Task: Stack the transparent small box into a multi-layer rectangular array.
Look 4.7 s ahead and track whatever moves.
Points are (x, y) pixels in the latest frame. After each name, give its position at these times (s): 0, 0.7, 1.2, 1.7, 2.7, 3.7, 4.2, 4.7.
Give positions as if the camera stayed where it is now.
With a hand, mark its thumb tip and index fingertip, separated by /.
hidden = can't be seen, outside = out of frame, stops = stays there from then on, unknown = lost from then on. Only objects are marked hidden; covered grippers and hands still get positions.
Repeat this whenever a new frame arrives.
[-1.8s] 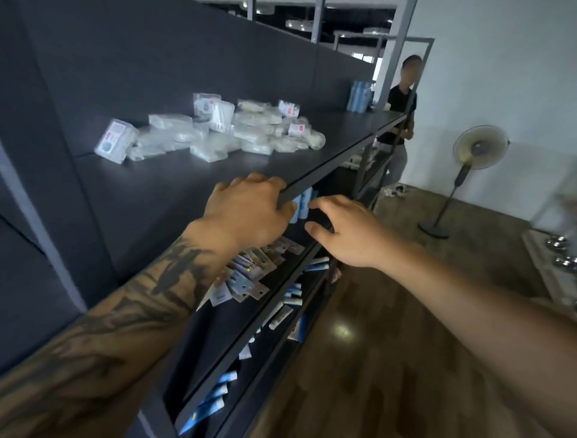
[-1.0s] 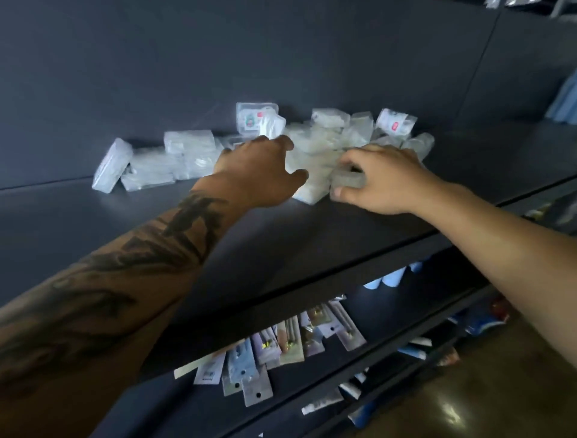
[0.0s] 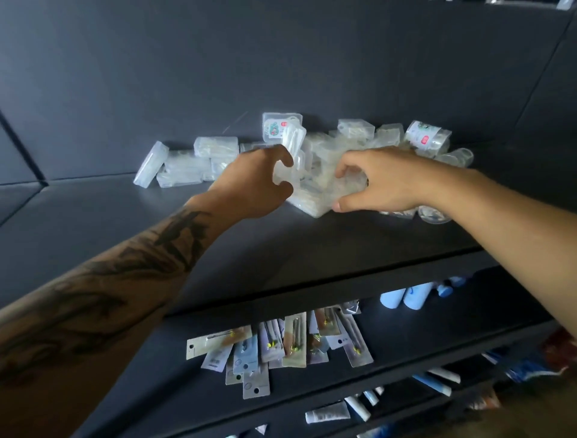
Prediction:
small transparent floss box: (287, 173) outside hidden hidden hidden hidden hidden hidden
small transparent floss box: (347, 188) outside hidden hidden hidden outside outside outside
left hand: (286, 184)/(290, 161) outside unknown
right hand: (331, 208)/(335, 178) outside unknown

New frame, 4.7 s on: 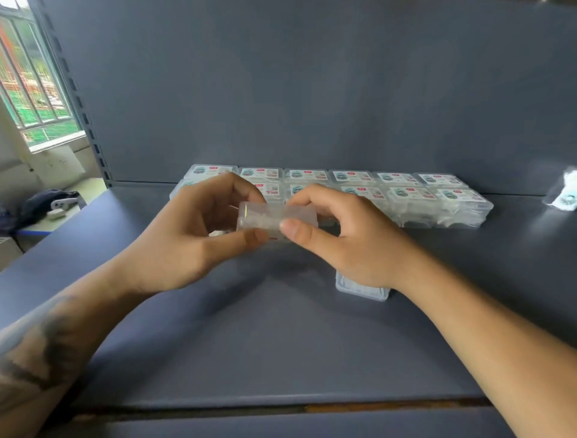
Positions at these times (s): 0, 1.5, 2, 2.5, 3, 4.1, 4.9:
small transparent floss box: (275, 219) (273, 242) (249, 250) (247, 232) (252, 232) stops
small transparent floss box: (362, 284) (362, 284) (362, 284) (362, 284) (362, 284) (319, 310) (321, 285)
left hand: (267, 232)/(261, 212) (260, 270)/(253, 204) (227, 257)/(213, 209) (223, 261)/(213, 220) (238, 264)/(224, 220) (299, 329)/(307, 277) (287, 276)/(287, 264)
right hand: (281, 223)/(285, 220) (273, 230)/(282, 217) (250, 269)/(256, 240) (251, 239)/(253, 220) (301, 254)/(310, 226) (348, 332)/(333, 299) (335, 291)/(341, 243)

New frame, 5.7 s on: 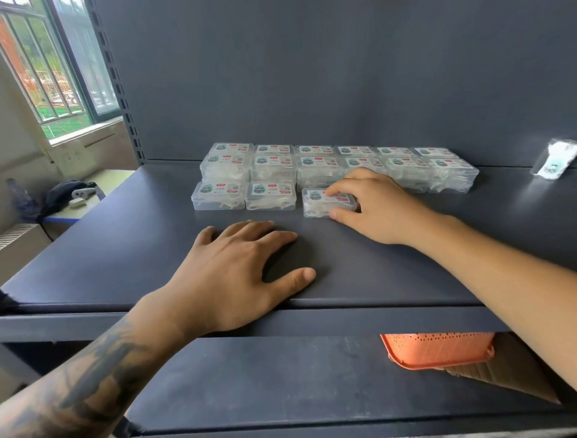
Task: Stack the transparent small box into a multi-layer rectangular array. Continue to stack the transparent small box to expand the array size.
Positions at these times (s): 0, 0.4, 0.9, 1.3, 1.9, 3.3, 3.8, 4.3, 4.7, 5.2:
left hand: (313, 266)/(298, 228) (311, 265)/(297, 227) (450, 303)/(398, 256) outside outside outside outside outside outside unknown
right hand: (331, 210)/(325, 191) (324, 203)/(320, 185) (439, 252)/(429, 230) outside outside outside outside outside outside outside

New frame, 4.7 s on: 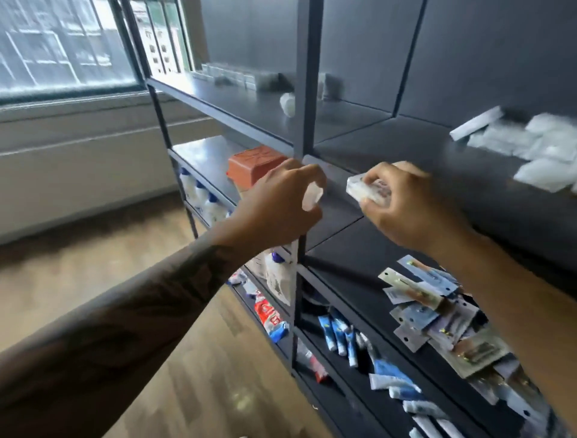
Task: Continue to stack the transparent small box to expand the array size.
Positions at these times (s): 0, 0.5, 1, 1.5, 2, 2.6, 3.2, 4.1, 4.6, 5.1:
small transparent floss box: (312, 196) (143, 184) (75, 158) (92, 127) (141, 86) (200, 82) (197, 81) stops
small transparent floss box: (368, 190) (181, 174) (112, 146) (120, 118) (165, 83) (222, 86) (221, 76) (226, 84) (222, 81) (216, 78)
left hand: (319, 205)/(327, 186) (140, 187)/(142, 174) (72, 156)/(76, 149) (91, 125)/(89, 118) (138, 82)/(139, 76) (194, 82)/(204, 78) (197, 66)/(208, 60) (208, 62)/(220, 63) (195, 68)/(204, 69) (196, 81)/(203, 71)
right hand: (363, 199)/(364, 184) (164, 179)/(167, 167) (103, 149)/(105, 140) (117, 119)/(119, 115) (158, 81)/(163, 78) (203, 81)/(206, 77) (205, 75)/(207, 64) (218, 84)/(222, 79) (217, 81)/(223, 76) (214, 78)/(218, 71)

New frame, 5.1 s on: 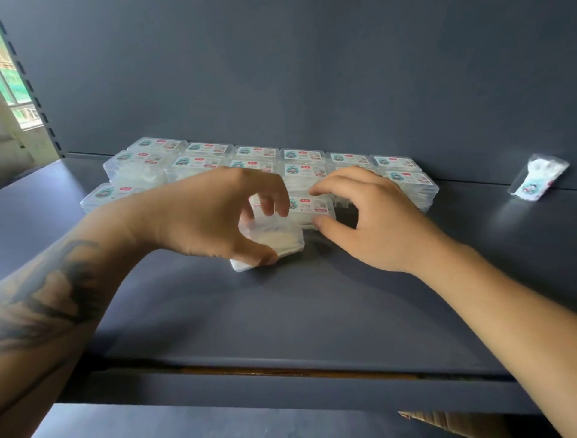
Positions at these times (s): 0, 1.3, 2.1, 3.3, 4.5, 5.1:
small transparent floss box: (269, 242) (313, 173) (368, 223) (361, 214) stops
left hand: (276, 258)/(287, 215) (289, 171)/(295, 169) (332, 252)/(320, 209) (547, 403)/(460, 319) outside outside
right hand: (317, 219)/(309, 193) (323, 197)/(326, 156) (376, 235)/(365, 213) (550, 337)/(522, 290) outside outside

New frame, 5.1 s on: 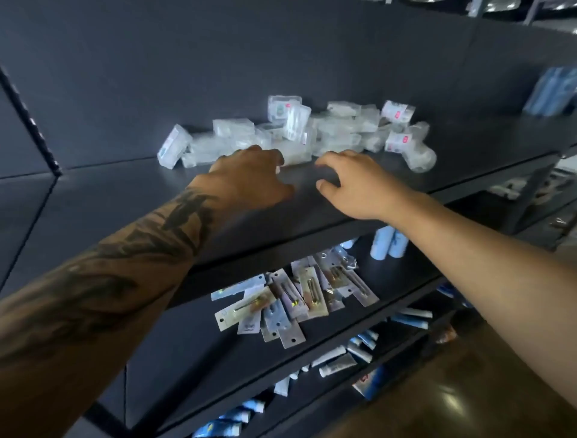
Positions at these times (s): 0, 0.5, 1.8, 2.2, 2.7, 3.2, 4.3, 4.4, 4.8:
small transparent floss box: (252, 166) (273, 157) (220, 211) (32, 386) hidden hidden hidden hidden hidden
small transparent floss box: (293, 154) (293, 154) (267, 183) (147, 297) hidden hidden hidden hidden hidden
left hand: (296, 186)/(284, 160) (296, 170)/(271, 138) (250, 214)/(225, 192) (115, 394)/(51, 359) unknown
right hand: (317, 181)/(318, 164) (305, 166)/(301, 151) (266, 195)/(260, 181) (153, 318)/(126, 287) unknown

